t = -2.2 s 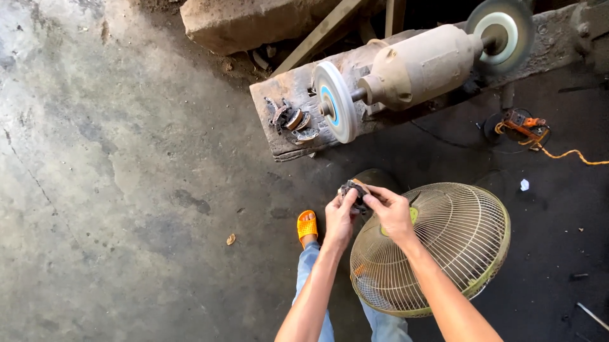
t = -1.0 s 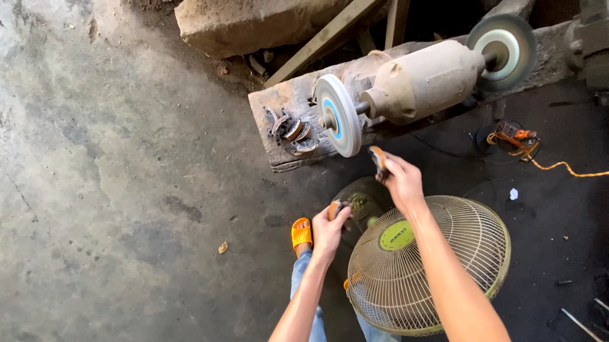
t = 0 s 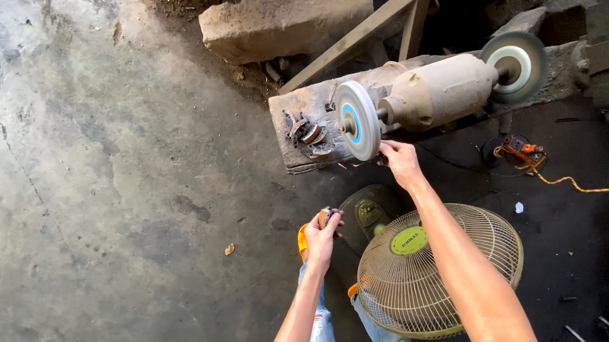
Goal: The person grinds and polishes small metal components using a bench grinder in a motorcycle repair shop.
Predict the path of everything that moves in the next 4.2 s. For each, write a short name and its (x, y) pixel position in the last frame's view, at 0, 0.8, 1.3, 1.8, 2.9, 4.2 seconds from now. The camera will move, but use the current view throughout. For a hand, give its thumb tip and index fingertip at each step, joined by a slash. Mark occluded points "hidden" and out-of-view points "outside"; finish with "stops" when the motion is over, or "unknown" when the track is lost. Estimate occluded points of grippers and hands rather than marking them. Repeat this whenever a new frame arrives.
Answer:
bunch of curved metal clutch shoes: (329, 218) (328, 218) (330, 219) (334, 219) (336, 220) (402, 228)
left hand: (336, 215)/(337, 213) (336, 216)/(336, 213) (339, 216)/(340, 214) (343, 216)/(345, 214) (345, 218)/(346, 215) (397, 231)/(402, 216)
right hand: (380, 144)/(373, 143) (384, 145)/(376, 143) (393, 148)/(384, 144) (399, 155)/(389, 151) (395, 153)/(387, 149) (406, 199)/(388, 192)

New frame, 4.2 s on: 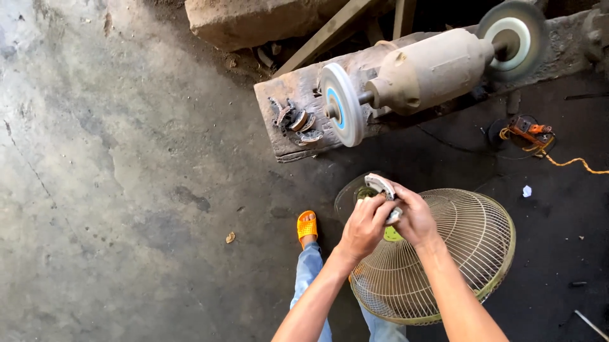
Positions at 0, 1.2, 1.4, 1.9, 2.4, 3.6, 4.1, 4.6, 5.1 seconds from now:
bunch of curved metal clutch shoes: (391, 215) (324, 199) (321, 199) (325, 197) (319, 198) (320, 199) (322, 199) (319, 199) (325, 198)
curved metal clutch shoe: (381, 185) (375, 144) (375, 139) (378, 142) (379, 140) (377, 139) (378, 137) (381, 135) (388, 154)
left hand: (387, 217)/(390, 202) (333, 197)/(335, 193) (332, 195)/(334, 192) (334, 193)/(336, 191) (328, 193)/(330, 190) (329, 195)/(332, 194) (329, 195)/(334, 194) (329, 195)/(332, 194) (335, 197)/(338, 195)
right hand: (397, 184)/(379, 178) (372, 136)/(367, 134) (369, 130)/(366, 131) (376, 133)/(370, 131) (375, 129)/(369, 128) (371, 125)/(367, 127) (376, 127)/(370, 127) (379, 123)/(373, 123) (394, 149)/(384, 143)

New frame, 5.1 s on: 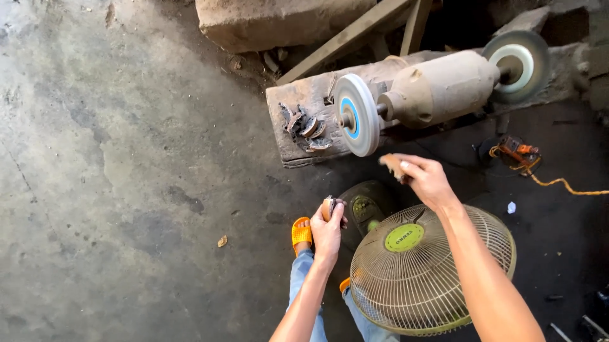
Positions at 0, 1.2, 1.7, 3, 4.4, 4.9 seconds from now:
bunch of curved metal clutch shoes: (330, 207) (333, 206) (334, 205) (332, 213) (292, 210) (326, 228)
curved metal clutch shoe: (394, 166) (389, 163) (382, 155) (368, 190) (316, 220) (386, 178)
left hand: (340, 206)/(343, 204) (344, 205)/(345, 204) (335, 202)/(342, 203) (328, 206)/(334, 203) (299, 210)/(297, 199) (310, 214)/(325, 207)
right hand: (400, 162)/(390, 156) (397, 159)/(384, 154) (382, 145)/(372, 142) (372, 189)/(366, 182) (326, 215)/(315, 210) (391, 182)/(385, 173)

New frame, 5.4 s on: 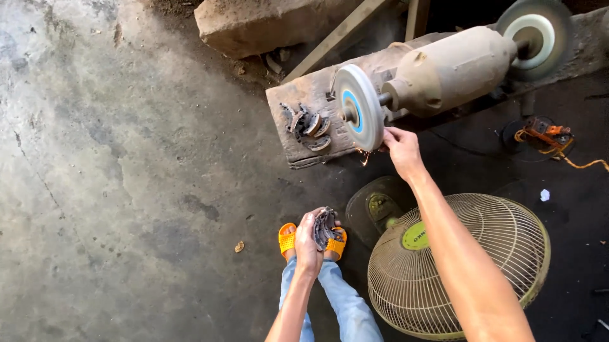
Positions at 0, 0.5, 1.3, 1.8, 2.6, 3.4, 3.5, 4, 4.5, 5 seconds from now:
bunch of curved metal clutch shoes: (325, 229) (323, 228) (342, 222) (355, 214) (359, 212) (334, 220) stops
curved metal clutch shoe: (386, 141) (389, 142) (396, 181) (377, 210) hidden hidden hidden hidden hidden hidden
curved metal clutch shoe: hidden hidden hidden hidden (392, 201) (390, 152) (391, 151) (393, 150) stops
left hand: (310, 216)/(326, 210) (309, 215)/(322, 208) (357, 225)/(344, 208) (370, 215)/(361, 203) (363, 202)/(363, 196) (330, 208)/(333, 200) (330, 208)/(332, 200) (323, 208)/(326, 200) (326, 210)/(328, 201) (326, 213)/(328, 203)
right hand: (381, 129)/(374, 131) (392, 133)/(382, 130) (416, 179)/(399, 172) (394, 200)/(395, 203) (406, 195)/(392, 190) (389, 142)/(382, 137) (391, 142)/(383, 138) (392, 138)/(384, 135) stops

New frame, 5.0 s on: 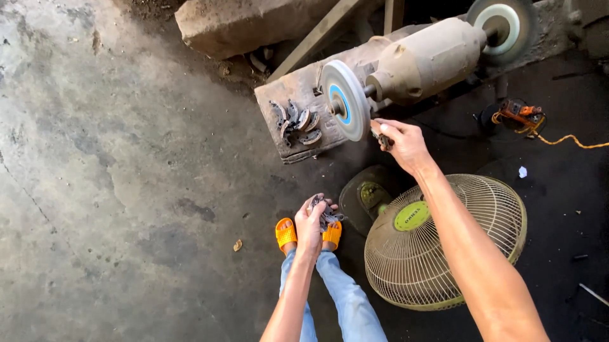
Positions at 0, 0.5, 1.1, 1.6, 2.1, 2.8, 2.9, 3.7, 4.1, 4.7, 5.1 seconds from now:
green electric fan with wire cage: (444, 241) (444, 241) (444, 241) (430, 233) stops
bunch of curved metal clutch shoes: (326, 212) (330, 224) (320, 245) (326, 246) (346, 228) (345, 215) (340, 213) (333, 208) (333, 210) (328, 223) (321, 230)
curved metal clutch shoe: (381, 135) (340, 204) (331, 239) (338, 240) (361, 220) (384, 176) (383, 159) (378, 141) (380, 143) (395, 162) (374, 138)
left hand: (321, 203)/(322, 194) (332, 211)/(333, 206) (330, 241)/(327, 228) (339, 243)/(335, 231) (360, 226)/(353, 215) (339, 195)/(344, 191) (334, 196)/(338, 192) (327, 191)/(332, 188) (327, 192)/(332, 189) (322, 203)/(326, 200) (314, 210)/(319, 207)
right hand: (382, 128)/(373, 122) (347, 210)/(347, 202) (495, 282)/(489, 279) (444, 252)/(439, 252) (383, 237)/(381, 219) (398, 173)/(383, 171) (391, 156)/(381, 151) (376, 133)/(367, 129) (382, 135)/(373, 129) (408, 155)/(390, 151) (369, 130)/(364, 125)

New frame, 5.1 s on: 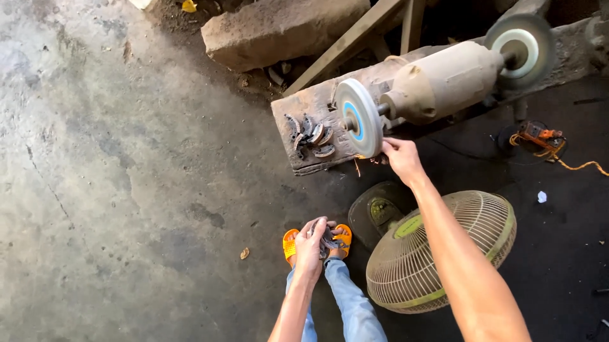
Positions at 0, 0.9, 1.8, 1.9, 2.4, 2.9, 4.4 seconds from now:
green electric fan with wire cage: (441, 251) (441, 251) (441, 251) (441, 251) (431, 250) (431, 253) (465, 269)
bunch of curved metal clutch shoes: (327, 241) (325, 244) (359, 266) (357, 275) (334, 285) (327, 279) (352, 257)
curved metal clutch shoe: (384, 152) (386, 174) hidden hidden hidden hidden hidden
left hand: (321, 222)/(327, 219) (320, 222)/(325, 218) (351, 252)/(358, 240) (357, 261)/(360, 245) (331, 269)/(335, 257) (327, 264)/(329, 251) (347, 244)/(350, 230)
right hand: (380, 144)/(375, 140) (396, 169)/(385, 161) (371, 289)/(371, 273) (398, 296)/(397, 285) (453, 276)/(443, 271) (476, 285)/(467, 282) (458, 285)/(453, 279)

